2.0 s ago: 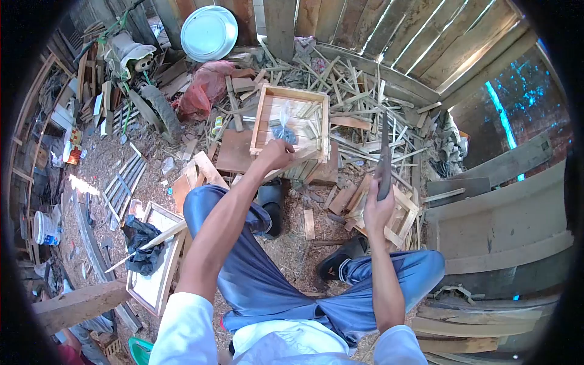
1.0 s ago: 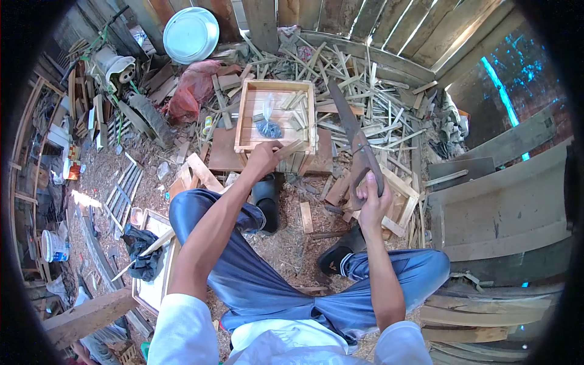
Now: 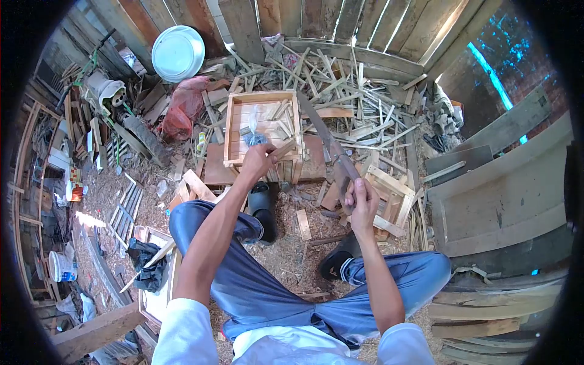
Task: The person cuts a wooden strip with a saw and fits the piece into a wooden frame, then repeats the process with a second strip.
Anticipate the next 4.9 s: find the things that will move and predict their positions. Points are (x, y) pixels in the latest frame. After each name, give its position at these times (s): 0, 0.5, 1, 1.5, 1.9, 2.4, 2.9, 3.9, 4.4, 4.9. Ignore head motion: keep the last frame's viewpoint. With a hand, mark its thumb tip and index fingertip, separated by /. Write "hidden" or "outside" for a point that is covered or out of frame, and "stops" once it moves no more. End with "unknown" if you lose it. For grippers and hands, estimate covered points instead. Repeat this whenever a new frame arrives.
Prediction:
hand saw: (332, 146) (331, 142) (337, 133) (320, 117) (303, 124) (302, 124) (303, 127) (303, 126) stops
long wooden strip: (164, 250) (160, 253) (216, 201) (216, 201) (208, 204) stops
short wooden piece: (284, 149) (283, 144) (313, 181) (297, 164) (285, 155) (285, 152) (286, 151) (278, 157) (284, 157) (285, 157)
left hand: (275, 156)/(275, 148) (272, 149)/(273, 141) (299, 182)/(305, 183) (293, 169)/(292, 167) (276, 165)/(275, 157) (276, 160)/(273, 155) (278, 160)/(275, 155) (261, 170)/(257, 165) (266, 169)/(263, 163) (268, 169)/(266, 166)
right hand: (361, 177)/(351, 189) (357, 175)/(347, 184) (324, 166)/(332, 159) (313, 157)/(319, 150) (299, 149)/(304, 145) (298, 149)/(303, 146) (298, 148)/(304, 144) (293, 148)/(303, 143) (299, 150)/(309, 139) (300, 149)/(308, 141)

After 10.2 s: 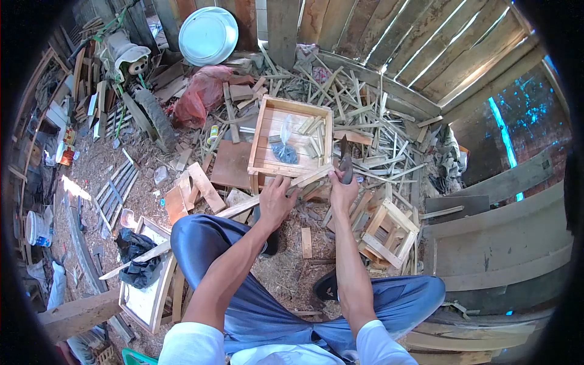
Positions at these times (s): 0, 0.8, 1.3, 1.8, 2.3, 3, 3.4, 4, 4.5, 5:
hand saw: (345, 157) (346, 160) (365, 155) (337, 216) (327, 216) (357, 213) (352, 214) (360, 215) (356, 212) (353, 212)
left hand: (297, 189)/(287, 186) (300, 184)/(297, 176) stops
right hand: (332, 170)/(339, 173) (330, 163)/(338, 167) (357, 174)/(355, 179) (355, 253)/(348, 260) (344, 256)/(343, 264) (364, 246)/(359, 256) (363, 246)/(359, 254) (367, 242)/(363, 254) (369, 242)/(367, 256) (364, 241)/(362, 252)

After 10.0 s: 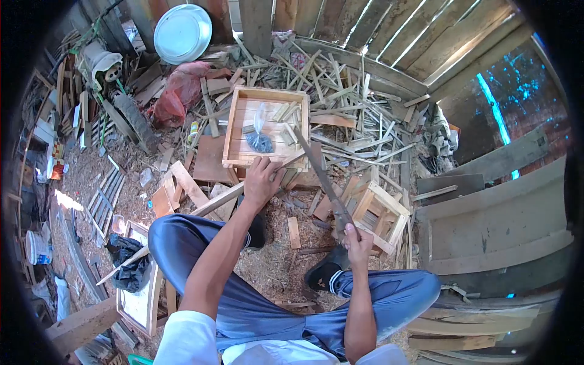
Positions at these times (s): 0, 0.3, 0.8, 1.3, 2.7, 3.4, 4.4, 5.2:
hand saw: (328, 187) (321, 179) (306, 155) (300, 139) (292, 159) (292, 160) (293, 164) (304, 168)
long wooden strip: (206, 208) (204, 210) (209, 209) (217, 211) (194, 219) stops
short wooden piece: (292, 160) (292, 159) (291, 159) hidden (284, 163) (281, 164) (295, 160) (294, 161)
left hand: (282, 168)/(280, 163) (282, 168)/(280, 164) (284, 169)/(280, 165) (286, 169)/(281, 166) (271, 177)/(268, 168) (275, 174)/(256, 174) (280, 175)/(278, 168) (281, 173)/(278, 166)
right hand: (350, 222)/(344, 236) (340, 214)/(336, 231) (322, 186)/(322, 200) (312, 169)/(306, 178) (307, 192)/(310, 204) (306, 193)/(311, 204) (308, 196)/(314, 209) (316, 199)/(320, 214)

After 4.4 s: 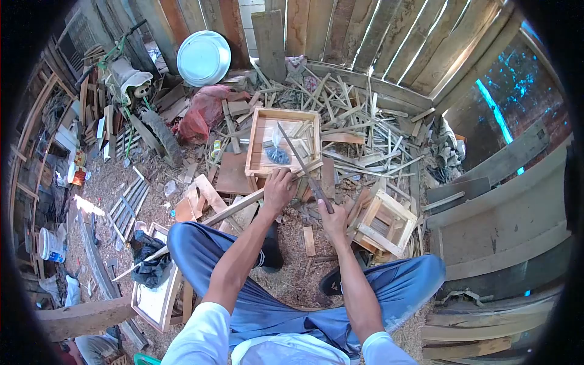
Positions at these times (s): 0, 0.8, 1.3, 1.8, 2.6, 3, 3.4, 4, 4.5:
hand saw: (307, 172) (316, 175) (318, 174) (319, 177) (336, 179) (337, 179) (338, 179) (334, 178) (333, 177)
left hand: (296, 182)/(294, 176) (296, 180)/(294, 174) (294, 181)/(280, 176) (297, 182)/(289, 175) stops
right hand: (320, 199)/(325, 212) (327, 201)/(331, 216) (328, 203)/(331, 216) (329, 204)/(333, 219) (352, 208)/(354, 224) (353, 207)/(355, 223) (353, 207)/(355, 222) (347, 206)/(352, 222) (347, 204)/(351, 220)

